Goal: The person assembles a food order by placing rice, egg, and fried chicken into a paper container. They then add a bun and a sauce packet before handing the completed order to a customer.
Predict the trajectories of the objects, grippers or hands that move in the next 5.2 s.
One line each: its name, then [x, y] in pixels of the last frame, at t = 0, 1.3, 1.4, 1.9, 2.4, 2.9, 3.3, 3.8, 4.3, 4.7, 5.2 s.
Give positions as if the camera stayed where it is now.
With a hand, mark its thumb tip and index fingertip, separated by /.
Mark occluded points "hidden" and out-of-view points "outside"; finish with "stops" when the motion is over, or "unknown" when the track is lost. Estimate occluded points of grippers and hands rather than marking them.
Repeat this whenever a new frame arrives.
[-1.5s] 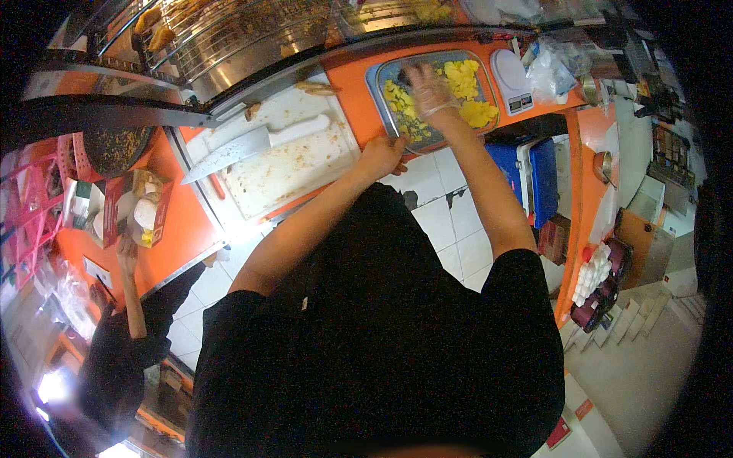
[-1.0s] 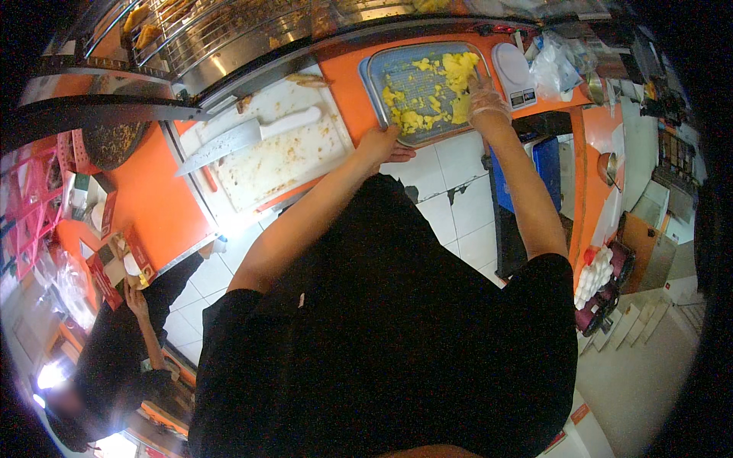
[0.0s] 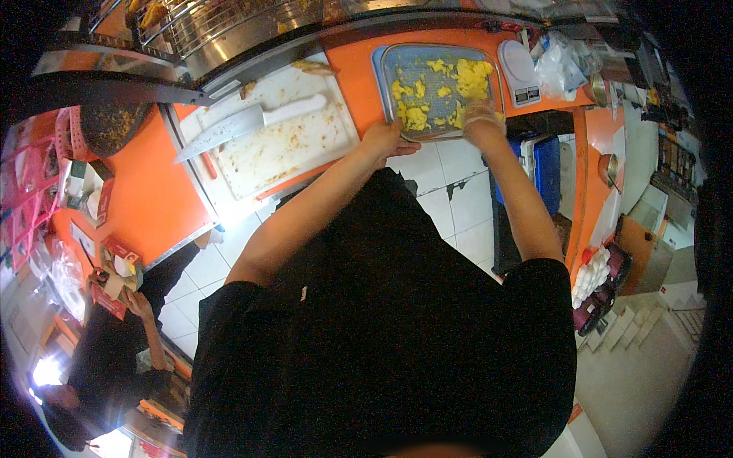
clear tray of scrambled egg: [442, 92] [447, 95] [449, 98] [450, 100] [448, 99] [448, 97] [446, 94] [446, 94] [411, 96] stops
small black scoop cup: hidden [426, 108] [425, 109] [461, 85] [413, 108] [446, 91] [449, 76] [442, 80] [455, 76] [192, 152] [87, 273]
left hand: [400, 119]/[408, 126] [400, 118]/[406, 125] [400, 120]/[404, 128] [401, 122]/[406, 132] [401, 119]/[406, 129] [401, 118]/[404, 130] [402, 119]/[403, 134] [402, 122]/[403, 138] [295, 140]/[305, 132] [172, 203]/[171, 186] [126, 286]/[132, 295]
right hand: [469, 119]/[467, 105] [417, 121]/[429, 97] [415, 127]/[425, 100] [445, 93]/[454, 76] [409, 123]/[408, 100] [437, 85]/[446, 78] [435, 80]/[445, 64] [427, 82]/[434, 68] [443, 84]/[452, 62] [188, 166]/[188, 134] [95, 285]/[86, 274]

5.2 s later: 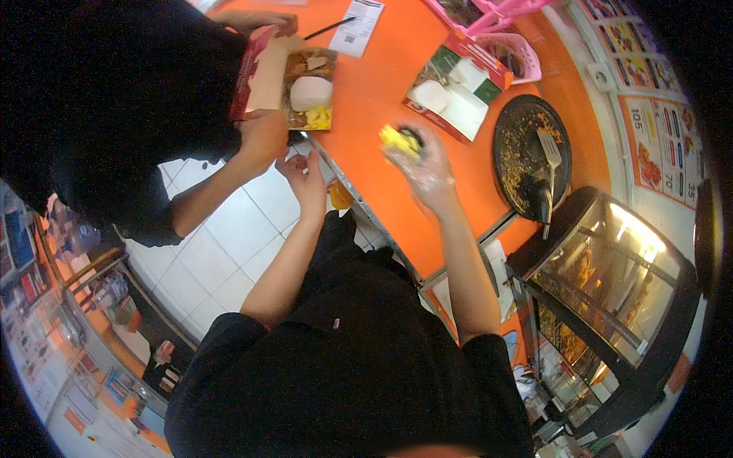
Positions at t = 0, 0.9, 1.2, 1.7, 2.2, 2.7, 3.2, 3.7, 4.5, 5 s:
small black scoop cup: [407, 141] [317, 107] [310, 104] [324, 96] [482, 105] [469, 108] [430, 83] [463, 134] [502, 365] [501, 369]
red and green paper meal box: [456, 87] [456, 87] [456, 87] [456, 87] [456, 87] [458, 86] [456, 85] [456, 121] [457, 190] [455, 185]
left hand: [315, 151]/[288, 149] [303, 131]/[305, 135] [302, 132]/[305, 135] [307, 141]/[305, 145] [392, 160]/[388, 147] [424, 110]/[420, 96] [418, 107]/[408, 80] [420, 141]/[418, 113] [440, 235]/[436, 215] [472, 311]/[481, 300]
right hand: [385, 150]/[394, 125] [331, 114]/[317, 96] [327, 113]/[320, 93] [329, 106]/[328, 84] [470, 98]/[476, 98] [459, 104]/[468, 99] [428, 101]/[438, 73] [459, 149]/[468, 129] [501, 366]/[510, 366] [476, 364]/[483, 362]

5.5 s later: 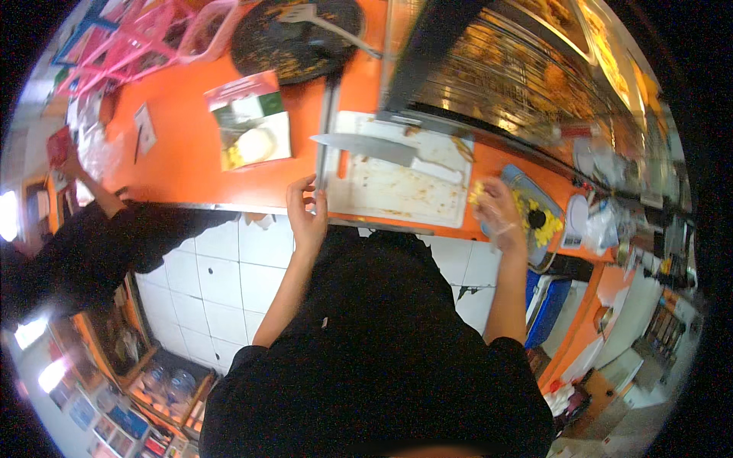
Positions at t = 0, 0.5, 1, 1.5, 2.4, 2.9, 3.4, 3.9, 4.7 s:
piece of fried chicken: hidden hidden hidden [494, 52] [245, 50] [236, 54] stops
black stone pestle: [317, 60] [317, 60] [317, 60] [317, 60] [322, 50] [324, 45] outside [266, 11] [288, 37]
left hand: [320, 192]/[313, 178] [242, 178]/[217, 167] [221, 171]/[203, 162] [264, 174]/[243, 160] [221, 160]/[215, 149] [227, 165]/[220, 152] stops
right hand: [479, 199]/[480, 184] [236, 148]/[236, 139] [479, 81]/[487, 77] [473, 62]/[501, 59] [271, 54]/[285, 44] [324, 54]/[328, 26] [254, 6]/outside [268, 29]/[269, 6] [282, 44]/[292, 24]

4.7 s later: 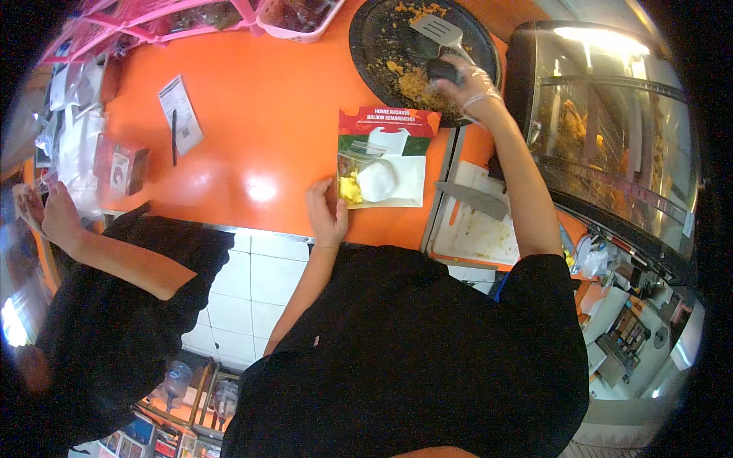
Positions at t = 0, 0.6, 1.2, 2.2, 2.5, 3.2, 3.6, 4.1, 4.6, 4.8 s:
red and green paper meal box: [384, 160] [383, 161] [381, 159] [377, 158] [369, 156] [251, 142] [201, 211] stops
piece of fried chicken: [417, 86] [417, 86] [424, 85] [412, 194] [412, 194] [412, 194] hidden hidden hidden hidden
black stone pestle: [443, 72] hidden hidden [478, 98] stops
sliding glass door of the food warmer: hidden hidden hidden hidden hidden [611, 241] [610, 246] [577, 204] [582, 200] [582, 200]
left hand: [340, 198]/[328, 181] [340, 198]/[326, 181] [340, 196]/[327, 179] [341, 197]/[328, 181] [333, 195]/[323, 181] [298, 212]/[282, 201] [483, 245]/[488, 235] [508, 273]/[511, 267] [554, 308]/[557, 283] [561, 296]/[560, 273]
right hand: [437, 79]/[447, 56] [432, 99]/[402, 52] [437, 95]/[416, 76] [420, 184]/[416, 161] [402, 181]/[398, 174] [541, 241]/[541, 234] [600, 233]/[607, 229] [551, 247]/[559, 235] [567, 267]/[569, 261] [562, 265]/[563, 259]

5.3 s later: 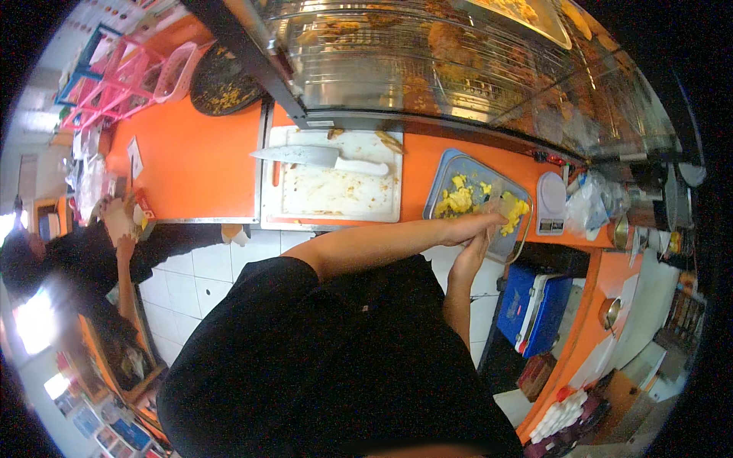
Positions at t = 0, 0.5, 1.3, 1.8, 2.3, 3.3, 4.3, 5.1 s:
thin brown food scrap: [389, 142] [389, 142] [406, 138] [415, 148] [295, 189] [253, 199] [280, 309] [150, 327]
left hand: [500, 218]/[506, 216] [345, 201]/[374, 203] unknown
right hand: [479, 227]/[485, 214] [453, 219]/[459, 213] [398, 146]/[407, 131] [408, 151]/[422, 143] [295, 197]/[300, 186] [254, 206]/[256, 195] [282, 316]/[283, 307] [152, 334]/[153, 327]

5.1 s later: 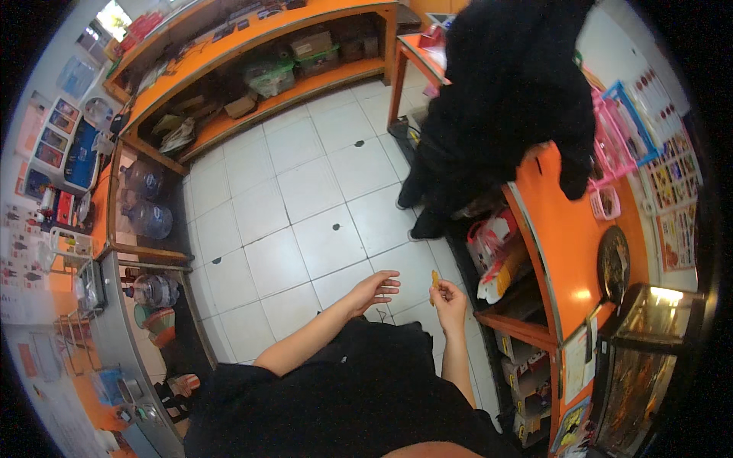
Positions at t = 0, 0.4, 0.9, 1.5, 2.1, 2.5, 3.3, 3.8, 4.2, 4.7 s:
thin brown food scrap: [435, 281] [386, 182] [363, 15] [400, 9] [393, 24] [387, 5] hidden hidden hidden hidden
left hand: [389, 271]/[400, 274] [309, 191]/[312, 194] [263, 204]/[260, 208] [283, 25]/[285, 40] [279, 30]/[291, 32] [274, 37]/[289, 44] [271, 17]/[266, 18] [244, 21]/[236, 21] [246, 21]/[239, 21] [258, 16]/[251, 13]
right hand: [432, 289]/[436, 284] [382, 188]/[385, 186] [364, 14]/[364, 16] [399, 4]/[402, 12] [395, 18]/[396, 27] [389, 5]/[389, 3] [404, 48]/[409, 47] [355, 58]/[361, 61] [351, 60]/[357, 63] [357, 64]/[364, 67]

